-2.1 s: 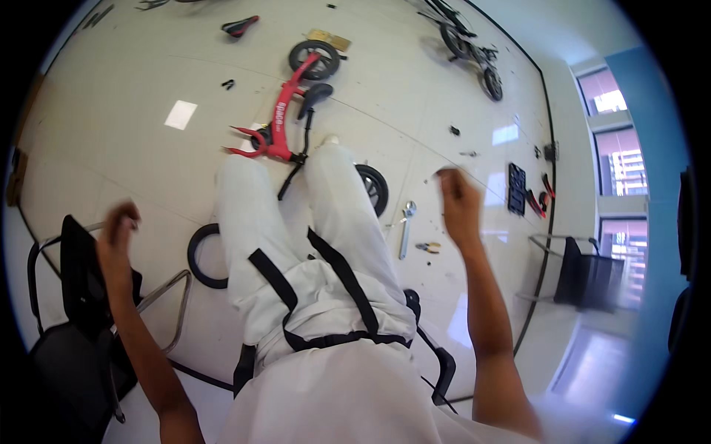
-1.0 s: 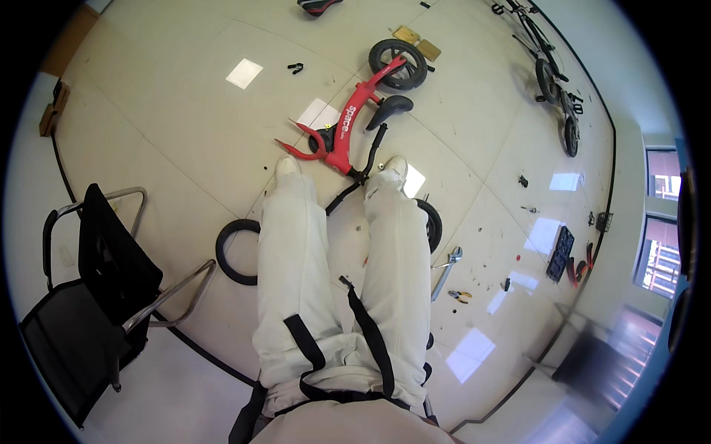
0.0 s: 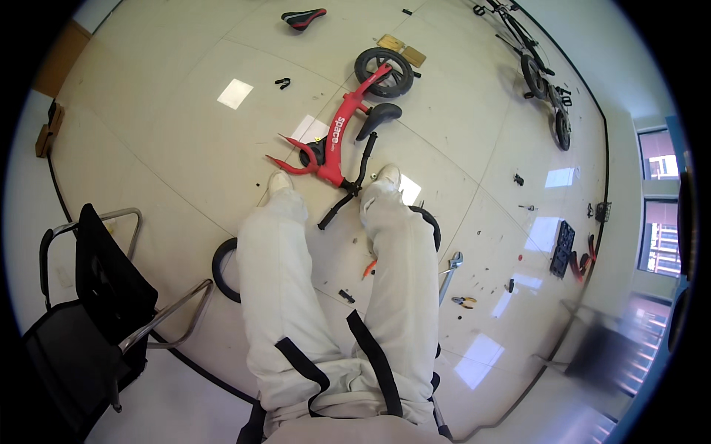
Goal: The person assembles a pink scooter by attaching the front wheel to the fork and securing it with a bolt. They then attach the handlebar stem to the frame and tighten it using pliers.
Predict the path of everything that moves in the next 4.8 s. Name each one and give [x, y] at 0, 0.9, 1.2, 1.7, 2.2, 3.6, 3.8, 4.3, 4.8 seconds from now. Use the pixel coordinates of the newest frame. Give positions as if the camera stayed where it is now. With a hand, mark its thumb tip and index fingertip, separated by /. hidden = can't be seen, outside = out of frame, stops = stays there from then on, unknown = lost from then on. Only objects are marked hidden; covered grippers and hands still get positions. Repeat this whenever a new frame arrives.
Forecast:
pink balance bike frame: [338, 133] [337, 133] [334, 133] [362, 102] [352, 121] [346, 132] [347, 129] [367, 81] [345, 129]
left hand: [298, 375]/[299, 372] [359, 195]/[348, 177] [354, 190]/[349, 189] [358, 142]/[360, 144] [322, 145]/[330, 148] [351, 193]/[357, 180] [360, 182]/[360, 175] [355, 78]/[340, 79] [289, 169]/[282, 177]
right hand: [404, 392]/[401, 385] [337, 147]/[336, 140] [327, 141]/[326, 135] [397, 124]/[398, 117] [426, 138]/[419, 130] [439, 132]/[427, 131] [448, 136]/[437, 134] [453, 130]/[448, 139] [407, 113]/[396, 122]

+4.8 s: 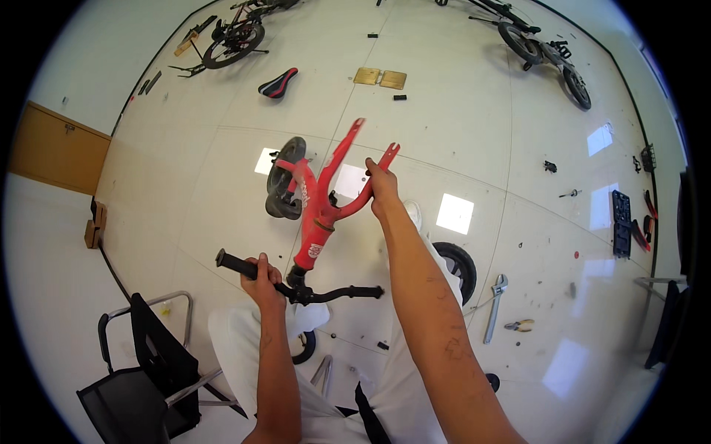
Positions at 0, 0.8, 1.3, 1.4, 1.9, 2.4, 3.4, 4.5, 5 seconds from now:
pink balance bike frame: [310, 200] [306, 207] [351, 205] [352, 206] [360, 217] [377, 231] [378, 218] [369, 228] [355, 247]
black spoked front wheel: [453, 272] [453, 272] [453, 272] [453, 272] [453, 272] [453, 272] [435, 286] [554, 301] [393, 311]
left hand: [262, 256]/[259, 264] [300, 263]/[304, 267] [313, 270]/[318, 271] [317, 272]/[322, 273] [300, 256]/[312, 251] [297, 270]/[304, 276] [285, 270]/[291, 278] [302, 272]/[303, 263] [311, 275]/[316, 267]
right hand: [367, 158]/[365, 170] [355, 215]/[361, 232] [359, 225]/[367, 240] [358, 231]/[365, 244] [351, 264]/[354, 271] [338, 277]/[343, 276] [443, 307]/[441, 314] [561, 330]/[573, 337] [440, 375]/[480, 384]

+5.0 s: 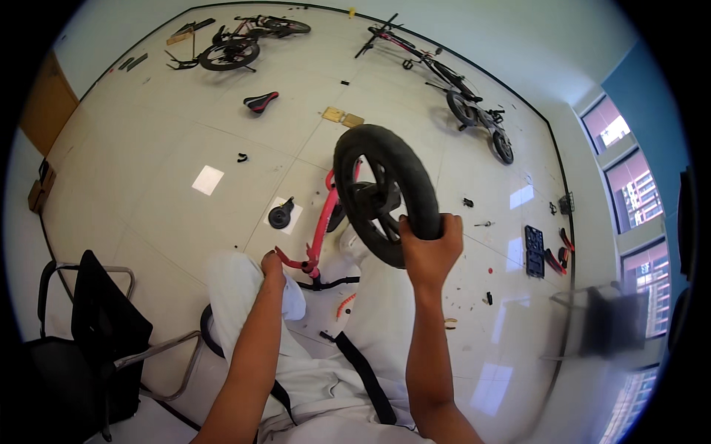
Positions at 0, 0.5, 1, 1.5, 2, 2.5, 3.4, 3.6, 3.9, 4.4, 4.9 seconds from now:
pink balance bike frame: [322, 222] [310, 245] [313, 238] [313, 248] [334, 216] [342, 190] [342, 208] stops
black spoked front wheel: [383, 196] [322, 220] [341, 220] [335, 223] [352, 231] [340, 248] [328, 250] [322, 249] [326, 254] [322, 247] [332, 253]
left hand: [274, 254]/[277, 249] [276, 253]/[276, 250] [280, 251]/[281, 246] [279, 252]/[281, 247] [309, 261]/[307, 257] [301, 261]/[306, 257] [313, 265]/[318, 261] [325, 268]/[316, 261] [330, 273]/[317, 261] [335, 273]/[324, 262] [350, 289]/[337, 271]
right hand: [409, 221]/[427, 227] [343, 235]/[360, 237] [358, 239]/[381, 242] [355, 239]/[377, 244] [370, 246]/[390, 251] [351, 259]/[369, 264] [315, 281]/[333, 279] [314, 284]/[327, 275] [360, 257]/[370, 260] [356, 251]/[346, 260] [353, 258]/[347, 263]

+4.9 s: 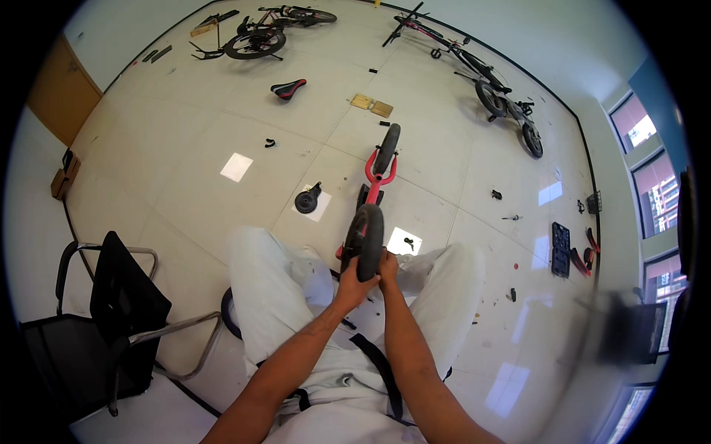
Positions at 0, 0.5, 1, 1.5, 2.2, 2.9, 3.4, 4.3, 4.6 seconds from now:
pink balance bike frame: [374, 193] [374, 193] [374, 193] [374, 193] [364, 195] [372, 176] [363, 193] [379, 199] [379, 199]
black spoked front wheel: [364, 241] [370, 244] [367, 253] [369, 260] [365, 275] [361, 271] [369, 261] [361, 252] [360, 252]
round black hub cap: hidden hidden [354, 307] hidden hidden hidden [339, 281] [341, 261] [344, 261]
left hand: [380, 278]/[368, 259] [386, 279]/[372, 258] [345, 259]/[356, 261] [363, 266]/[361, 264] [351, 290]/[352, 291] [371, 247]/[378, 253] [338, 279]/[335, 279] [341, 256]/[344, 253] [346, 259]/[350, 255]
right hand: [385, 247]/[379, 252] [384, 252]/[380, 254] [388, 249]/[379, 253] [390, 253]/[381, 255] [385, 258]/[385, 267] [385, 265]/[385, 273] [390, 255]/[391, 266] [389, 254]/[390, 256] [389, 253]/[391, 255]

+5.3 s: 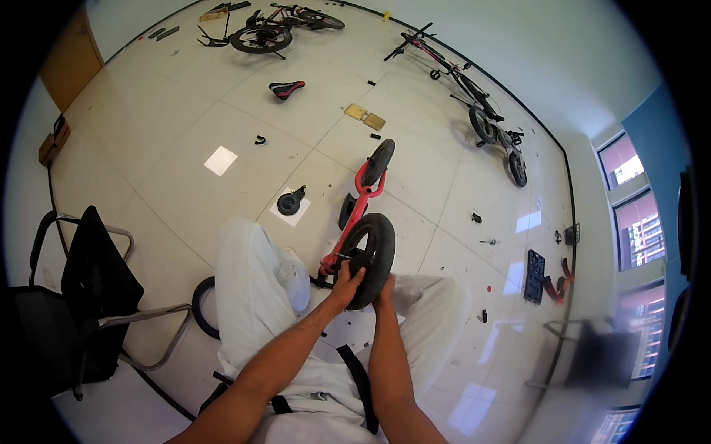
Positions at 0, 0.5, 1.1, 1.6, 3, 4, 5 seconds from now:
black spoked front wheel: [366, 260] [369, 265] [375, 268] [368, 272] [369, 279] [368, 278] [338, 263]
left hand: [361, 269]/[356, 262] [369, 282]/[362, 264] [341, 266]/[346, 258] [323, 259]/[340, 253] [361, 290]/[354, 258] [353, 278]/[349, 260] [336, 269]/[345, 259]
right hand: [373, 267]/[368, 267] [374, 269]/[369, 262] [376, 269]/[369, 262] [362, 277]/[360, 275] [366, 276]/[363, 274] [364, 280]/[367, 268] [361, 270]/[368, 260]

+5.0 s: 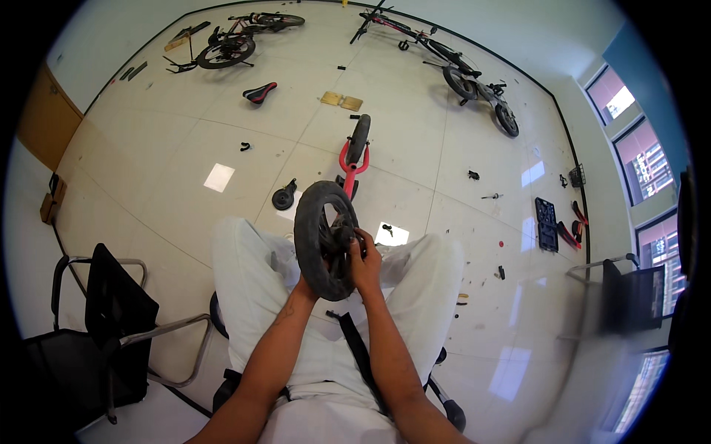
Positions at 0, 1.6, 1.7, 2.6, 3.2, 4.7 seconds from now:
black spoked front wheel: [328, 240] [331, 240] [330, 240] [336, 241] [337, 238] [333, 225]
left hand: [327, 246]/[335, 235] [321, 242]/[333, 235] [322, 243]/[333, 236] [329, 241]/[316, 236] [327, 242]/[313, 236] [341, 250]/[327, 234]

